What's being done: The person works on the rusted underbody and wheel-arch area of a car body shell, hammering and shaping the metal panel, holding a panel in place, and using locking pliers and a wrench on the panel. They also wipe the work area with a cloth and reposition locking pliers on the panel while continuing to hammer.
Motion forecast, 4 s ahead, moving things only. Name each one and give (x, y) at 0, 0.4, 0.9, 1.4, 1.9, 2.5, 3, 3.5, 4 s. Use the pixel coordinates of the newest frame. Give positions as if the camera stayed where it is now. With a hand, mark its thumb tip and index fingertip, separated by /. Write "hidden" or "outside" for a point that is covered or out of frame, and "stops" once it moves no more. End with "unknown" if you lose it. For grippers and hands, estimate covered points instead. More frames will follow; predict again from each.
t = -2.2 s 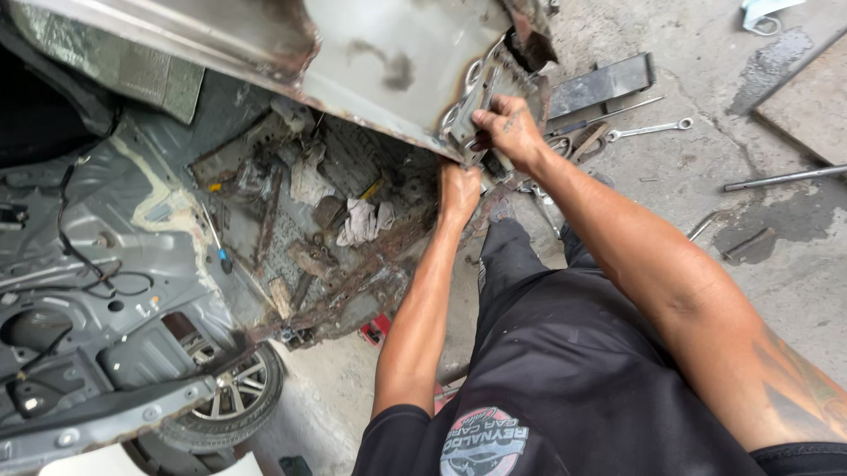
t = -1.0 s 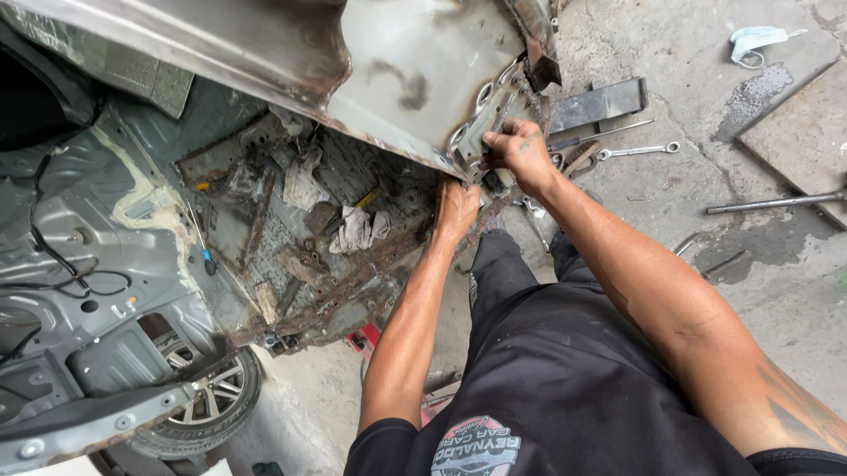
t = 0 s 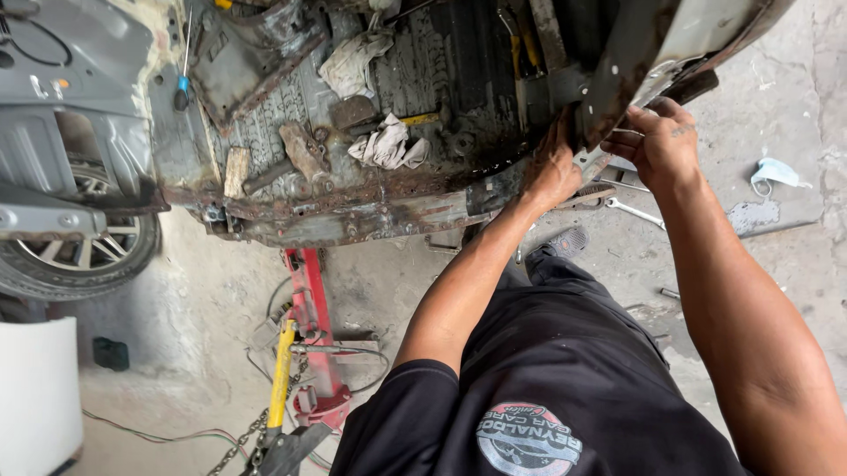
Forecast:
yellow-handled locking pliers: (519, 40) (519, 40) (517, 18) (522, 11) (516, 70) (473, 216) (480, 169) (488, 122) (495, 77)
left hand: (588, 154)/(563, 102) (577, 167)/(590, 104) (551, 44)/outside (551, 51)/(524, 7) (525, 92)/(523, 95) (483, 233)/(475, 211) (462, 137)/(457, 121) (386, 233)/(388, 225) (396, 194)/(405, 166)
right hand: (634, 109)/(630, 98) (646, 197)/(641, 188) (577, 343)/(577, 338) (575, 315)/(577, 308) (557, 286)/(555, 281) (490, 261)/(489, 234) (550, 271)/(542, 260) (643, 345)/(645, 339) (501, 336)/(509, 329)

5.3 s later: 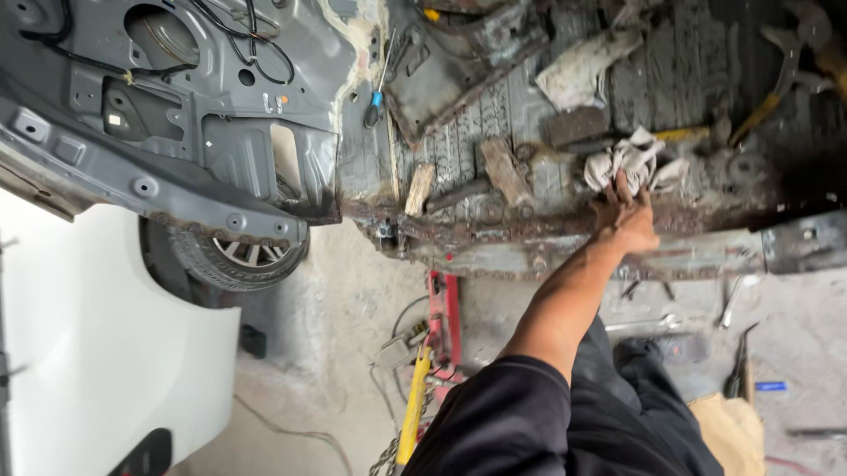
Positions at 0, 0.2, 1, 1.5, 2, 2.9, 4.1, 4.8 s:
large C-clamp locking pliers: hidden hidden hidden hidden hidden hidden (711, 375) (752, 345)
crumpled pinkish-white rag: (635, 165) (638, 165) (620, 173) (519, 109) stops
left hand: (651, 237)/(644, 179) (650, 236)/(655, 191) (584, 178)/(586, 170) (483, 190)/(490, 152) (531, 331)/(538, 326) (563, 231)/(552, 236) (662, 405)/(647, 401) (832, 357)/outside
right hand: (764, 434)/(764, 430) (783, 432)/(782, 427) (676, 421)/(682, 414) (628, 383)/(637, 376) (599, 402)/(601, 390) (561, 430)/(569, 426) (656, 357)/(649, 345) (689, 364)/(677, 340)

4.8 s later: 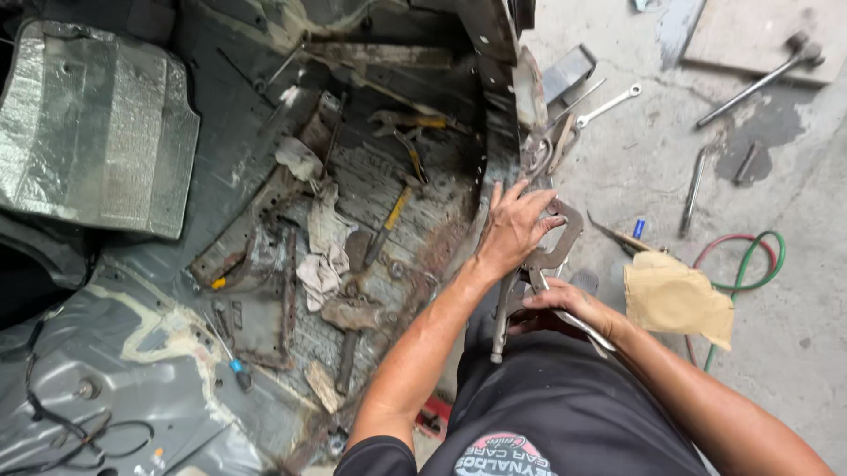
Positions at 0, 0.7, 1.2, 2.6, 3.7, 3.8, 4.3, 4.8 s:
large C-clamp locking pliers: (536, 258) (500, 238) (504, 194) (476, 119) (478, 132) (480, 133) (487, 126) (473, 111)
left hand: (559, 225)/(554, 191) (513, 187)/(530, 159) (462, 159)/(457, 142) (435, 112)/(430, 100) (443, 129)/(429, 118) (446, 134)/(430, 124) (453, 128)/(433, 115) (434, 100)/(427, 82)
right hand: (533, 301)/(519, 294) (503, 284)/(476, 263) (529, 227)/(490, 216) (491, 138)/(470, 146) (502, 158)/(481, 159) (503, 160)/(485, 164) (502, 156)/(483, 157) (488, 143)/(471, 146)

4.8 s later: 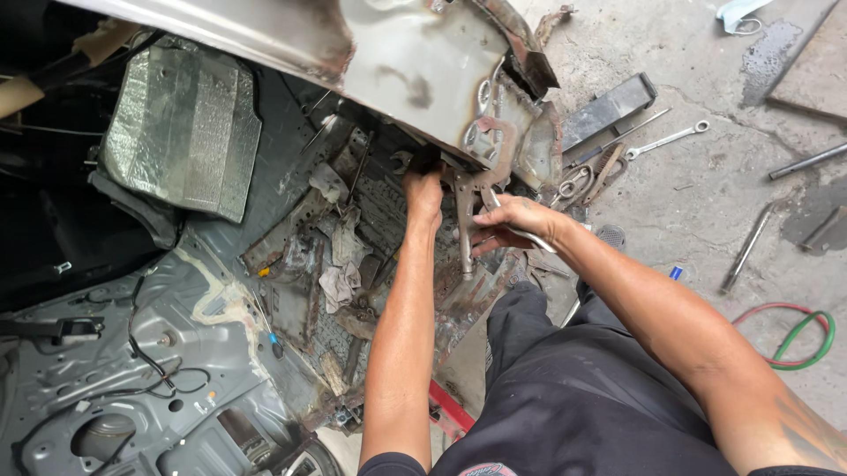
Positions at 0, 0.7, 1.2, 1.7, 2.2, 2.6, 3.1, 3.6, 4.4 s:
large C-clamp locking pliers: (474, 180) (471, 207) (463, 184) (463, 188) (462, 188) (484, 183) (499, 185) (505, 181) (496, 185)
left hand: (441, 162)/(438, 141) (487, 126)/(490, 120) (470, 115)/(473, 114) (465, 120)/(471, 118) (481, 165)/(474, 165) (440, 135)/(443, 121) (485, 109)/(490, 92) (506, 95)/(511, 84) (508, 91)/(511, 86)
right hand: (476, 220)/(464, 216) (463, 228)/(451, 224) (454, 223)/(445, 222) (455, 225)/(447, 231) (447, 221)/(442, 226) (471, 214)/(459, 214) (499, 203)/(490, 202) (516, 202)/(507, 199) (507, 205)/(499, 206)

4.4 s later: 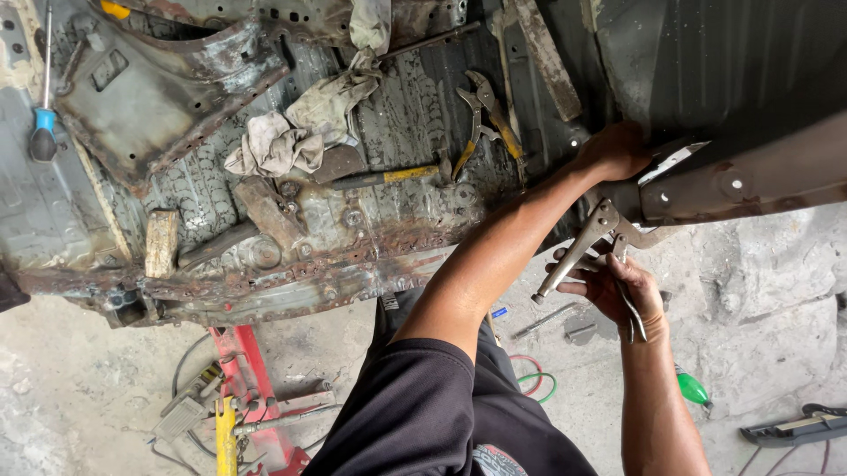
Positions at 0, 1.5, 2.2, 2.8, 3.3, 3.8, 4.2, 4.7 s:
large C-clamp locking pliers: (609, 225) (561, 214) (552, 212) (572, 215) (560, 214) (572, 216) (549, 208) (544, 212)
left hand: (658, 148)/(649, 141) (568, 135)/(557, 118) (557, 164)/(530, 135) (560, 319)/(520, 240) (550, 315)/(531, 236) (560, 322)/(547, 241) (587, 193)/(578, 173) (581, 171)/(577, 142)
right hand: (615, 255)/(579, 237) (539, 250)/(522, 226) (531, 238)/(511, 226) (550, 227)/(521, 227) (514, 237)/(502, 221) (530, 242)/(513, 223) (519, 245)/(507, 229) (517, 261)/(505, 240)

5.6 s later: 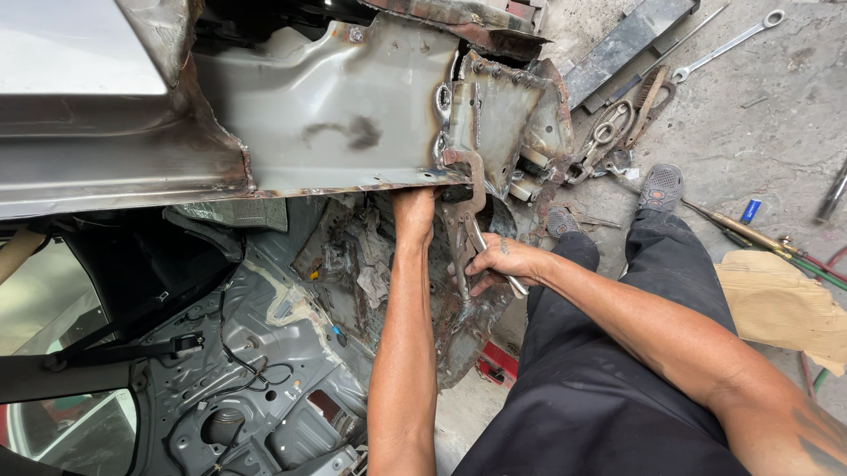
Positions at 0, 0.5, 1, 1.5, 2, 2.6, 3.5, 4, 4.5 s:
large C-clamp locking pliers: (462, 213) (465, 213) (463, 215) (465, 216) (462, 216) (461, 216) (477, 221) (482, 227) (523, 192)
left hand: (433, 172)/(431, 163) (431, 170)/(423, 158) (436, 175)/(435, 162) (514, 295)/(442, 269) (514, 298)/(441, 269) (515, 296)/(434, 268) (456, 259)/(488, 249) (455, 255)/(472, 276) (449, 184)/(433, 178)
right hand: (469, 269)/(453, 255) (468, 272)/(458, 260) (460, 267)/(451, 254) (460, 265)/(451, 258) (449, 256)/(453, 262) (452, 261)/(441, 248) (462, 262)/(466, 271) (455, 255)/(464, 265) (585, 262)/(584, 265)

